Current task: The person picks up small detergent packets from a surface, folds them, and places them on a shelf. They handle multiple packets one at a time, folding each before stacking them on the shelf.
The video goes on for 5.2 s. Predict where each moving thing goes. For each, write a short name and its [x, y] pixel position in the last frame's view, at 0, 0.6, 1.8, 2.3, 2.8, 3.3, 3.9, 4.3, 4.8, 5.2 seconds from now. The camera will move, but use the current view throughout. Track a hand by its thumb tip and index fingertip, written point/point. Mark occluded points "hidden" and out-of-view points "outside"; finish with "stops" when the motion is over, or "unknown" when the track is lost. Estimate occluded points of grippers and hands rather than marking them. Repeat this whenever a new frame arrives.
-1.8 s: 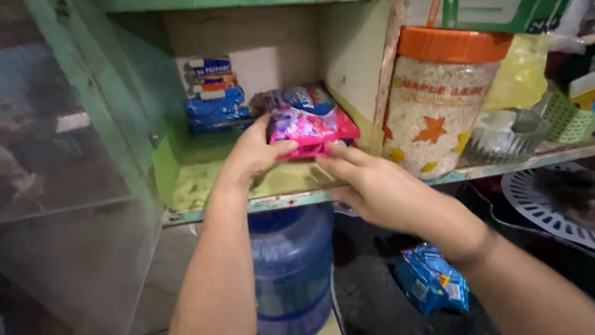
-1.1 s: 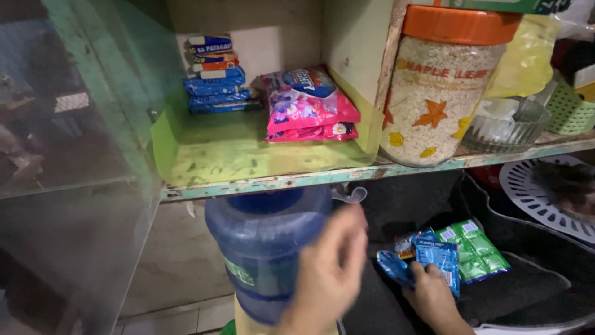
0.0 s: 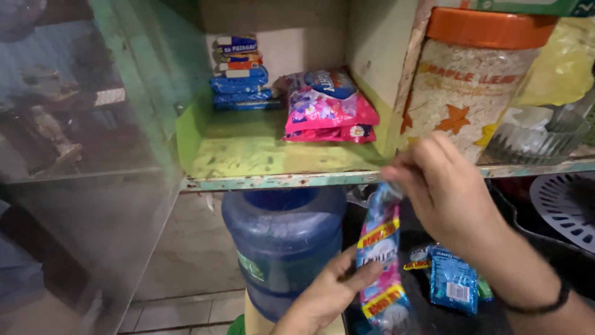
short blue Downy sachet strip: [381, 256] [404, 178] [362, 220] [341, 227] [381, 201] [365, 235] [365, 231] [352, 224] [333, 216] [326, 210]
left hand: [380, 266]/[380, 250] [390, 266]/[400, 253] [347, 158]/[362, 132] [321, 181]/[334, 156] [362, 235]/[368, 222] [347, 210]/[355, 212] [342, 184]/[369, 182] [350, 171]/[361, 163] [312, 153]/[315, 146] [303, 146]/[308, 137]
right hand: [390, 175]/[403, 167] [436, 29]/[450, 27] [407, 208]/[373, 182] [385, 163]/[366, 168] [417, 124]/[400, 118] [406, 180]/[386, 166] [404, 271]/[370, 278] [408, 260]/[398, 201] [381, 277]/[378, 231] [379, 274]/[377, 242]

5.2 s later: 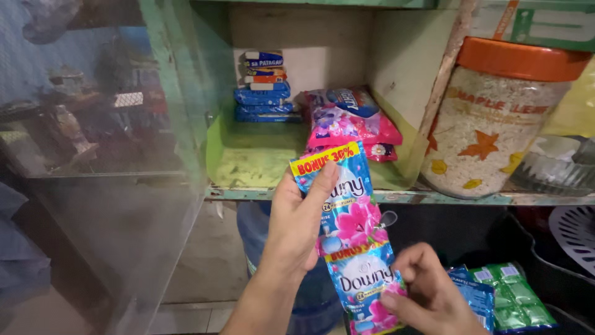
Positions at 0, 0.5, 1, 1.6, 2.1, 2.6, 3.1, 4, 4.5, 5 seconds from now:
short blue Downy sachet strip: [346, 228] [357, 220] [316, 149] [247, 137] [245, 133] [242, 129] stops
long blue Downy sachet strip: [476, 300] hidden hidden hidden hidden hidden hidden [464, 305] [440, 287] [442, 256]
left hand: [329, 165]/[333, 156] [347, 182]/[359, 177] [304, 107]/[273, 100] [224, 185]/[228, 155] [267, 139]/[260, 121] [278, 133]/[273, 127] [269, 125]/[268, 117] [379, 300]/[386, 286] [402, 301]/[384, 260] [433, 292]/[430, 263]
right hand: [392, 296]/[391, 263] [409, 228]/[400, 216] [321, 164]/[345, 99] [248, 125]/[258, 120] [266, 94]/[275, 73] [366, 255]/[346, 238] [470, 263]/[465, 247] [432, 289]/[428, 272] [443, 246]/[439, 235] [441, 195]/[436, 184]

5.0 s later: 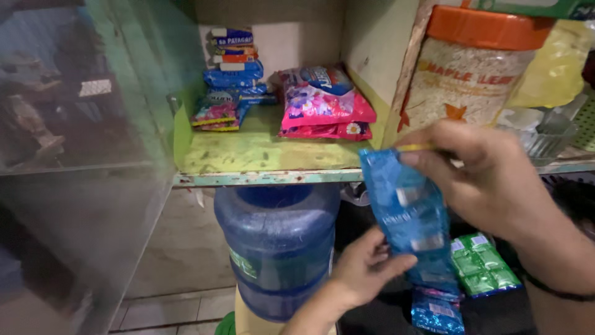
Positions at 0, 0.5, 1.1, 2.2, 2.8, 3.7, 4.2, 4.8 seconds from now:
long blue Downy sachet strip: [414, 223] [421, 138] [390, 137] [391, 124] [394, 104] [393, 95] [398, 147] [384, 214]
left hand: [408, 259]/[406, 233] [420, 217]/[427, 205] [378, 88]/[394, 77] outside [388, 87]/[316, 20] [359, 81]/[365, 72] [361, 84]/[367, 72] [366, 201]/[368, 162]
right hand: [412, 164]/[408, 154] outside outside outside outside outside [401, 73]/[408, 75] [438, 126]/[386, 167]

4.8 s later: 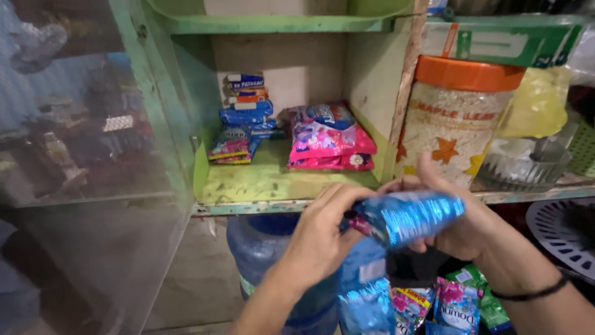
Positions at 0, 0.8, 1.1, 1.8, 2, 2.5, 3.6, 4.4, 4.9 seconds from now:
long blue Downy sachet strip: [386, 242] [359, 173] [353, 159] [341, 194] [331, 190] [323, 216] [348, 212] [345, 265] [355, 306]
left hand: [368, 230]/[368, 195] [329, 80]/[281, 52] [316, 1]/outside [324, 97]/[330, 91] [320, 101]/[307, 82] [310, 133]/[316, 131] [290, 198]/[338, 189] [322, 213]/[344, 222] [342, 286]/[349, 273]
right hand: [430, 161]/[386, 198] [364, 208]/[357, 191] [352, 150]/[347, 130] [335, 151]/[333, 128] [325, 165]/[328, 128] [318, 180]/[340, 136] [367, 191]/[363, 178] [385, 214]/[341, 240] [383, 200]/[350, 204]

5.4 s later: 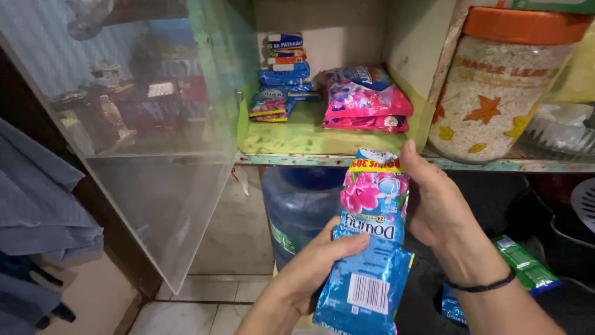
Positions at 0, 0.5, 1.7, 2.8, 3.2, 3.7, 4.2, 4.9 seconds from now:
long blue Downy sachet strip: [368, 247] [370, 242] [328, 233] [451, 247] [430, 241] [426, 250] [416, 242] [419, 230]
left hand: [364, 235]/[366, 220] [363, 203]/[374, 185] [337, 216]/[360, 192] [425, 228]/[427, 211] [406, 206]/[403, 212] [403, 201]/[402, 206] [400, 182]/[408, 192] [386, 176]/[369, 160]
right hand: [412, 148]/[378, 152] [391, 205]/[399, 184] [395, 211]/[349, 170] [432, 204]/[434, 207] [417, 217]/[404, 206] [408, 214]/[419, 211] [425, 205]/[414, 175] [423, 168]/[406, 148]

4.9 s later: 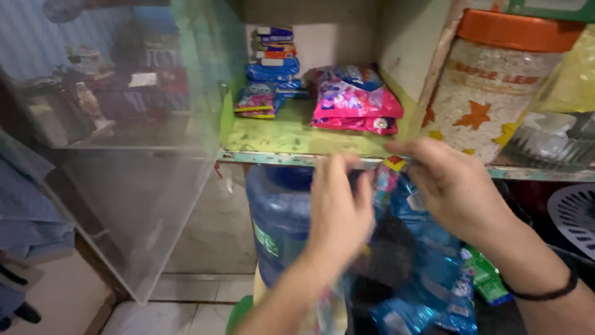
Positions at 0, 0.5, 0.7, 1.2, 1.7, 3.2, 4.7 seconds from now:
long blue Downy sachet strip: [404, 237] [383, 231] [377, 236] [364, 247] [363, 249] [348, 266] [339, 179]
left hand: [373, 180]/[356, 163] [361, 182]/[358, 181] [376, 194]/[375, 193] [366, 222]/[360, 212] [365, 221]/[360, 217] [357, 251]/[352, 235] [367, 77]/[366, 69]
right hand: [410, 173]/[394, 152] [377, 186]/[371, 179] [390, 194]/[389, 199] [378, 221]/[373, 209] [375, 226]/[368, 217] [372, 248]/[369, 240] [402, 301]/[389, 280]

